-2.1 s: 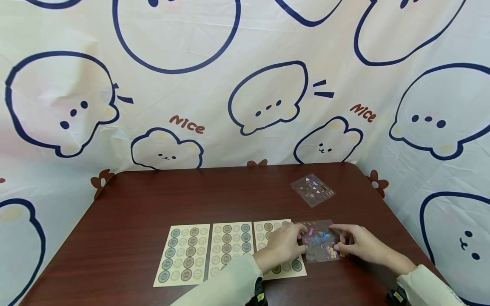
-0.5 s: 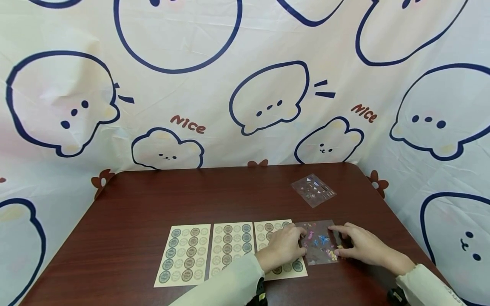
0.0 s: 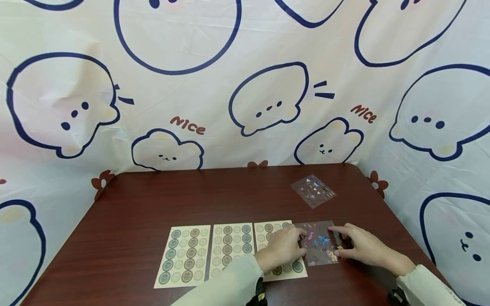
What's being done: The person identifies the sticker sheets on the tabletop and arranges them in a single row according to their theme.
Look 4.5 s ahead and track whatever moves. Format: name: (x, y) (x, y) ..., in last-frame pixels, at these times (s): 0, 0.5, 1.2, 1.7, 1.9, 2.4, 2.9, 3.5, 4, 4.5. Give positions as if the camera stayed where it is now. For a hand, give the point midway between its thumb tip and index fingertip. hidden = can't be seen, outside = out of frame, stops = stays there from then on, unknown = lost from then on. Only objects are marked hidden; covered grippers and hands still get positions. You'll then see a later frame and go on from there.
clear sticker sheet with small shiny stickers: (313, 191) (313, 191) (313, 191) (313, 191) (313, 191) (313, 191) (312, 191) (306, 191) (294, 195) (287, 196)
left hand: (301, 243) (301, 241) (299, 224) (292, 216) (290, 213) (287, 206) (284, 198) (281, 200) (271, 198) (269, 198)
right hand: (325, 240) (324, 236) (323, 217) (323, 207) (322, 203) (322, 193) (320, 191) (314, 194) (300, 196) (293, 199)

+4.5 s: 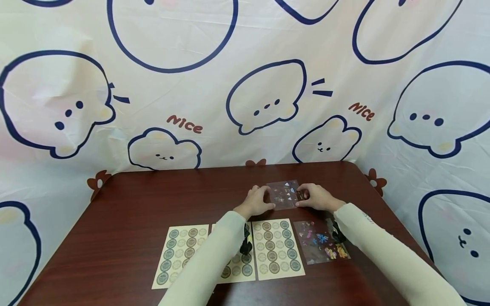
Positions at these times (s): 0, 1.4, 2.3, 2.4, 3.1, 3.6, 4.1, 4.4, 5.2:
right hand: (292, 197) (282, 196) stops

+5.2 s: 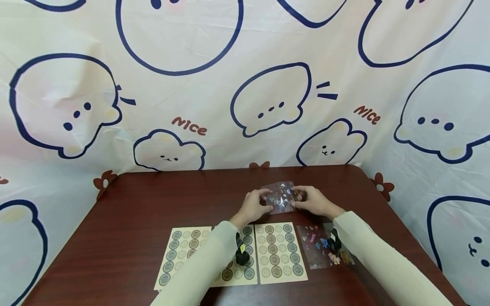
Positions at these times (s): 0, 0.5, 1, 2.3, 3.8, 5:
clear sticker sheet with small shiny stickers: (281, 197) (283, 199) (285, 201) (302, 210) (316, 219) (335, 225)
left hand: (267, 199) (269, 200) (271, 202) (288, 212) (302, 221) (322, 228)
right hand: (287, 196) (289, 198) (293, 201) (310, 209) (324, 217) (343, 221)

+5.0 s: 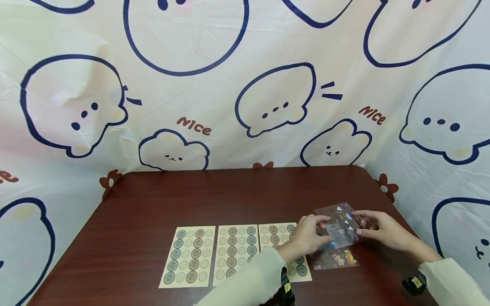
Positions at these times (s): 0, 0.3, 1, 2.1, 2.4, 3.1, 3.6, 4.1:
clear sticker sheet with small shiny stickers: (339, 225) (342, 226) (351, 230) (365, 234) (367, 238) stops
left hand: (326, 228) (329, 230) (338, 233) (354, 237) (357, 241) (358, 249) stops
right hand: (348, 222) (352, 222) (360, 227) (376, 232) (377, 237) stops

